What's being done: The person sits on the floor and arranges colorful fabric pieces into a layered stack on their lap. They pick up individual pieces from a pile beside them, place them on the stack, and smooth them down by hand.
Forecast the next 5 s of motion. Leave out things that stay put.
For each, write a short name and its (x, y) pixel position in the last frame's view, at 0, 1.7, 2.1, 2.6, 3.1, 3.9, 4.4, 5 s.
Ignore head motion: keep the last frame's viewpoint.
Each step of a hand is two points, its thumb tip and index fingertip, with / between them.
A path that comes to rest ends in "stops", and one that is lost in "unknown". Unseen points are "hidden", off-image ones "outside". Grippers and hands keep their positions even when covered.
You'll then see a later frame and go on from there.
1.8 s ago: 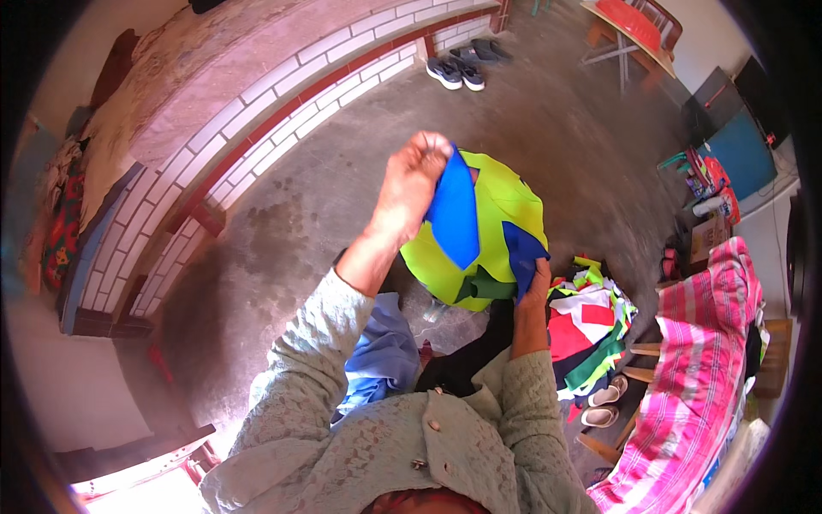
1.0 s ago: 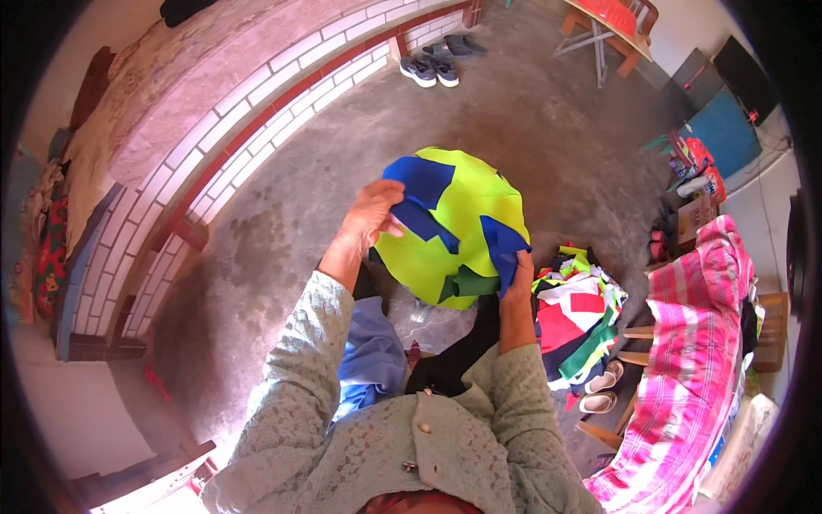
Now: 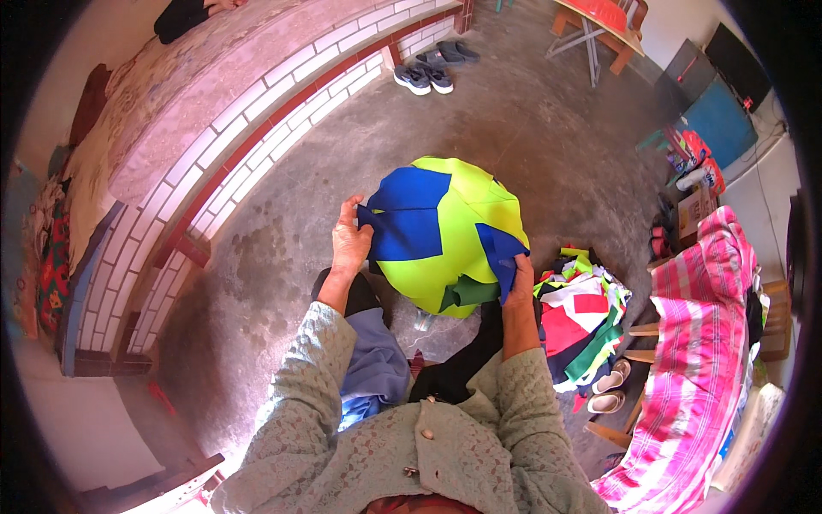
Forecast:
blue fabric piece with pale mark: (501, 254) (488, 272) (475, 277) (449, 259) (422, 256) (406, 248) (420, 211) (480, 177)
lime green fabric piece: (434, 274) hidden hidden (482, 281) (466, 272) (467, 264) stops
dark green fabric piece: (469, 293) (469, 293) (469, 293) (469, 293) (469, 293) (476, 301) (494, 307) (491, 297)
left hand: (366, 229)/(362, 197) (475, 273)/(466, 232) (464, 266)/(461, 257) (414, 231)/(415, 233) (389, 224)/(395, 221) (381, 247)/(393, 237) (409, 203)/(412, 194) (462, 162)/(461, 161)
right hand: (514, 250)/(510, 236) (496, 259)/(495, 246) (486, 264)/(486, 254) (489, 250)/(494, 247) (471, 262)/(479, 244) (492, 255)/(500, 242) (506, 258)/(512, 245) (491, 261)/(497, 251)

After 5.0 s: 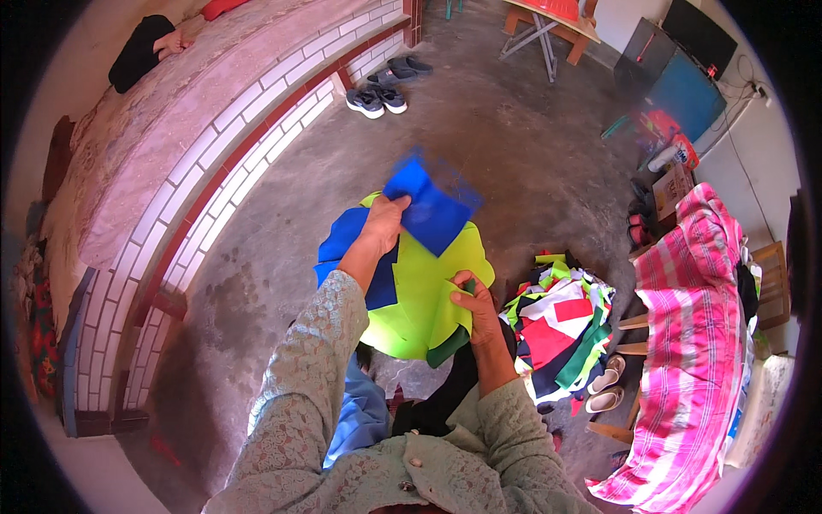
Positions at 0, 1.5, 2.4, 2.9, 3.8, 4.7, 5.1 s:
blue fabric piece with pale mark: (432, 208) (407, 213) stops
lime green fabric piece: (430, 302) (412, 311) (387, 288) (376, 285) (389, 280) (442, 248) (427, 248)
dark green fabric piece: (448, 346) (430, 346) (345, 356) stops
left hand: (411, 194)/(412, 192) (391, 304)/(392, 292) (357, 280)/(363, 271) (357, 284)/(359, 277) (377, 306)/(388, 288) stops
right hand: (453, 296)/(459, 284) (453, 278)/(460, 267) (447, 270)/(443, 263) (432, 278)/(437, 258) (401, 257)/(406, 257) (486, 253)/(490, 246) (486, 275)/(487, 284)

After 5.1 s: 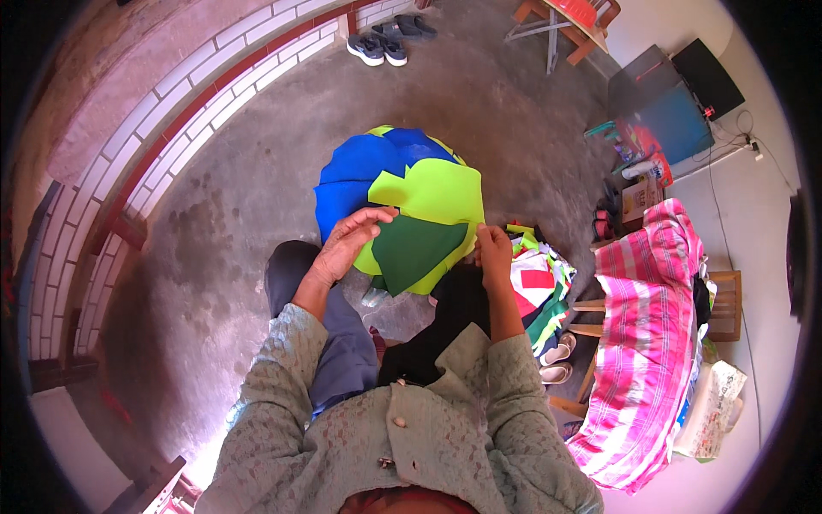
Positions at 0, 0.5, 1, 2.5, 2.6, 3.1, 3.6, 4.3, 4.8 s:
dark green fabric piece: (414, 248) (398, 247) (426, 225) (439, 226) (439, 225) (438, 236) stops
left hand: (376, 232)/(389, 222) (369, 218)/(383, 206) (367, 211)/(382, 200) (375, 224)/(383, 208) (377, 226)/(384, 209) (383, 244)/(393, 220) (382, 247)/(394, 224) (415, 257)/(416, 220) (414, 259)/(411, 222)
right hand: (479, 224)/(477, 234) (444, 233)/(450, 230) (471, 208)/(473, 208) (448, 270)/(452, 255) (448, 271)/(454, 256) (446, 286)/(457, 269) (430, 236)/(452, 207) (465, 243)/(475, 220) (486, 323)/(488, 320)

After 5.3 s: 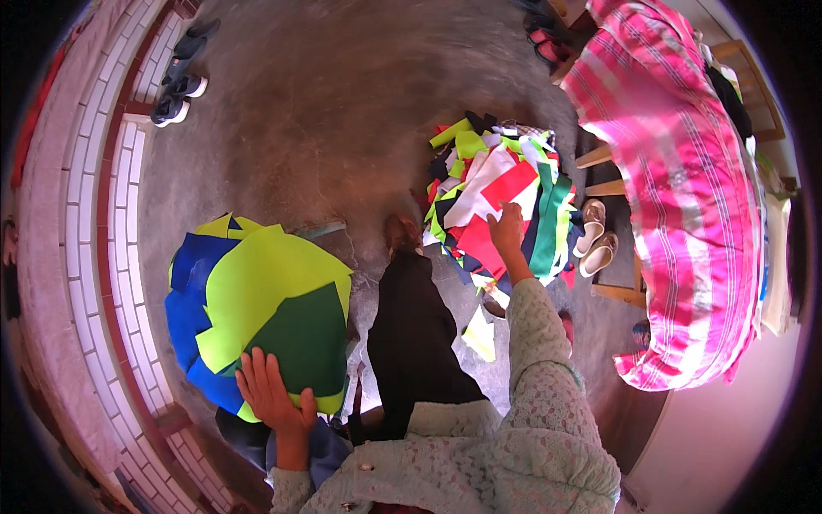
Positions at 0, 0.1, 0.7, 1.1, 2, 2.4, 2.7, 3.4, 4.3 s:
large red fabric piece: (482, 242) (482, 242) (482, 242) (498, 238) (552, 183) (555, 151) (219, 303) (176, 375) (174, 377)
white fabric piece: (483, 188) (483, 188) (489, 189) (495, 185) (574, 175) (580, 133) (341, 190) (252, 353) (247, 346)
red fabric strip: (509, 185) (509, 185) (514, 181) (528, 172) (595, 182) (598, 174) (527, 217) (274, 363) (258, 381)
left hand: (307, 386)/(269, 355) (307, 389)/(269, 358) (310, 395)/(270, 367) (310, 390)/(271, 362) (308, 376)/(271, 348) (299, 397)/(260, 373) (263, 399)/(242, 383) (218, 390)/(210, 369) (236, 381)/(217, 367)
right hand: (490, 218)/(500, 201) (492, 211)/(499, 190) (483, 199)/(478, 194) (524, 191)/(521, 184) (610, 158)/(607, 145) (656, 126)/(657, 112) (692, 69)/outside (267, 318)/(265, 293) (249, 338)/(243, 305)

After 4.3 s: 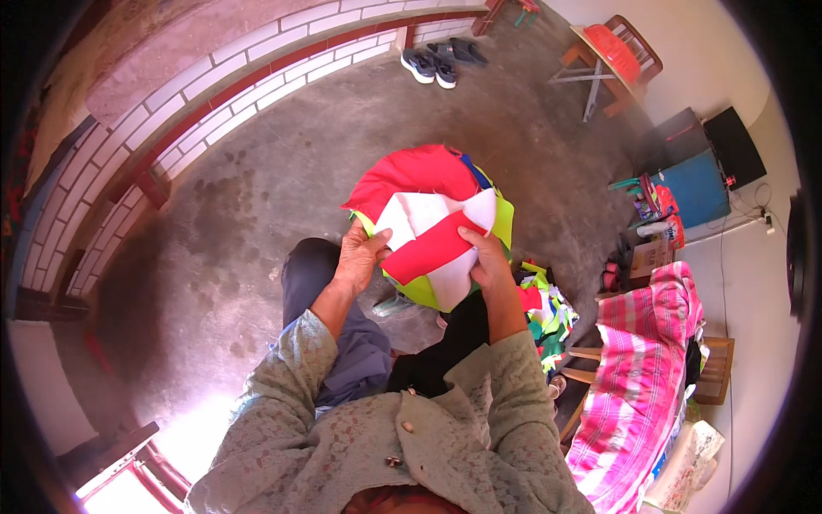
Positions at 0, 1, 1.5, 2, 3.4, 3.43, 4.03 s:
large red fabric piece: (411, 179) (416, 188) (417, 188) (429, 212) stops
white fabric piece: (439, 229) (444, 246) (448, 249) (443, 245) (467, 244) (468, 244) (591, 250)
red fabric strip: (430, 248) (433, 258) (437, 261) (433, 265) (426, 297) (427, 298) (580, 292)
left hand: (389, 232)/(385, 211) (393, 246)/(386, 216) (391, 255)/(387, 230) (371, 242)/(351, 223) (413, 272)/(417, 264) (417, 277)/(422, 268) (405, 264)/(409, 245)
right hand: (461, 228)/(460, 213) (486, 253)/(486, 255) (497, 254)/(502, 252) (458, 247)/(472, 234) (424, 254)/(422, 248) (424, 255)/(421, 248) (616, 270)/(613, 256)

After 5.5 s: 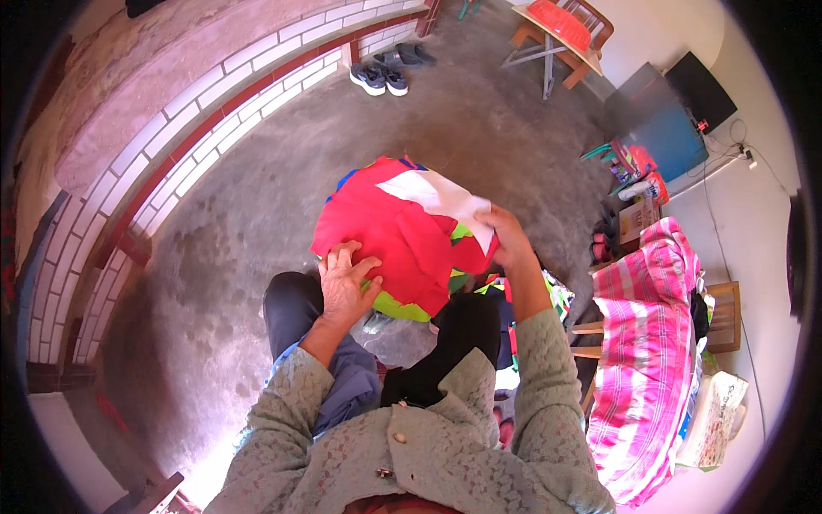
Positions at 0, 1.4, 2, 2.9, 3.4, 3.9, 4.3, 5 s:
white fabric piece: (443, 199) (442, 220) (439, 203) (426, 211) stops
red fabric strip: (473, 253) (498, 287) (422, 254) (437, 265) (469, 231) (446, 255) (458, 250) (424, 231)
right hand: (476, 212)/(466, 204) (506, 253)/(510, 249) (405, 228)/(415, 218) (447, 222)/(434, 221) (513, 194)/(495, 196) (466, 270)/(480, 258) (492, 254)/(496, 240) (467, 253)/(466, 237)

